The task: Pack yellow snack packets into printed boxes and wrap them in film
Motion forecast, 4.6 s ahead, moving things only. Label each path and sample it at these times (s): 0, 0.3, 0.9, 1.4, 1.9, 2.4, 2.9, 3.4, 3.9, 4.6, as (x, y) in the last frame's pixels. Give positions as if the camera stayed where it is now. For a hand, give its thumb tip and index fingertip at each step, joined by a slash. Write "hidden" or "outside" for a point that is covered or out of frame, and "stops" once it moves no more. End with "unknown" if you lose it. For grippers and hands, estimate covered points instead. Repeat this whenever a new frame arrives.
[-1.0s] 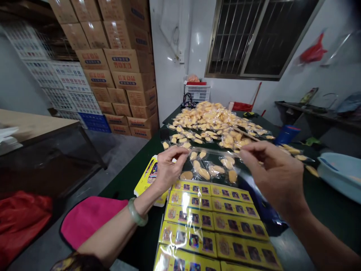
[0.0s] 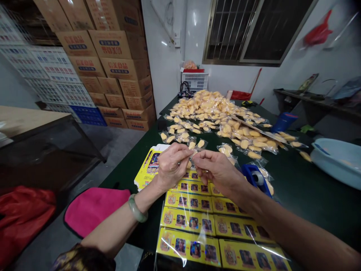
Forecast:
left hand: (189, 153)/(194, 155) (190, 153)/(195, 155) (191, 154)/(196, 155) (194, 157)/(196, 148) (188, 156)/(185, 141) (193, 161)/(195, 165) (192, 162)/(195, 170) (188, 170)/(183, 180) (170, 150)/(172, 159) (195, 168)/(191, 174)
right hand: (191, 159)/(196, 165) (191, 160)/(196, 166) (194, 161)/(199, 166) (197, 158)/(202, 163) (196, 160)/(201, 164) (194, 159)/(199, 165) (196, 165)/(198, 168) (199, 169)/(197, 175) (197, 169)/(198, 173) (194, 170)/(197, 173)

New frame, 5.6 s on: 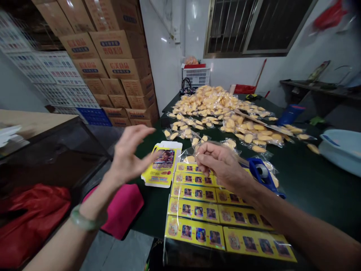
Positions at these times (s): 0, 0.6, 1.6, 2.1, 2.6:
left hand: (158, 147)/(155, 132) (193, 159)/(197, 132) (194, 129)/(198, 131) (198, 131)/(197, 135) (198, 131)/(195, 135)
right hand: (196, 157)/(200, 162) (201, 146)/(204, 151) (196, 105)/(204, 116) unknown

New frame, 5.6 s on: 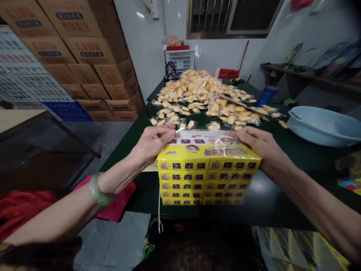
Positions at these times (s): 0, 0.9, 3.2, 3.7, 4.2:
right hand: (231, 136)/(235, 144) (224, 143)/(235, 147) (238, 195)/(232, 189) unknown

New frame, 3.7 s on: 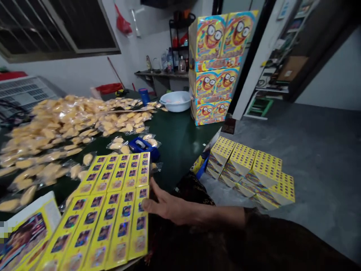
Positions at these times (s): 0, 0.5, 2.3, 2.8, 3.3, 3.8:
film-wrapped bundle of yellow boxes: hidden (249, 170) (290, 143) (290, 143) hidden hidden
bundle of cartoon-printed yellow boxes: (222, 40) (222, 40) (222, 40) (221, 39) (200, 4) (97, 174)

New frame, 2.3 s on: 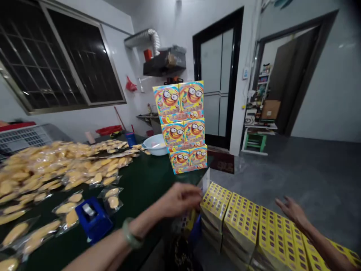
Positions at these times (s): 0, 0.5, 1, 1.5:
bundle of cartoon-printed yellow boxes: (180, 102) (178, 102) (137, 86) outside
left hand: (201, 200)/(202, 201) (168, 108)/(167, 101) unknown

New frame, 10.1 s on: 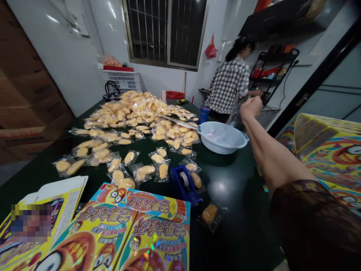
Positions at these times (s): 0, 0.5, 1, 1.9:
right hand: (244, 105)/(245, 107) (302, 63)/(298, 64) unknown

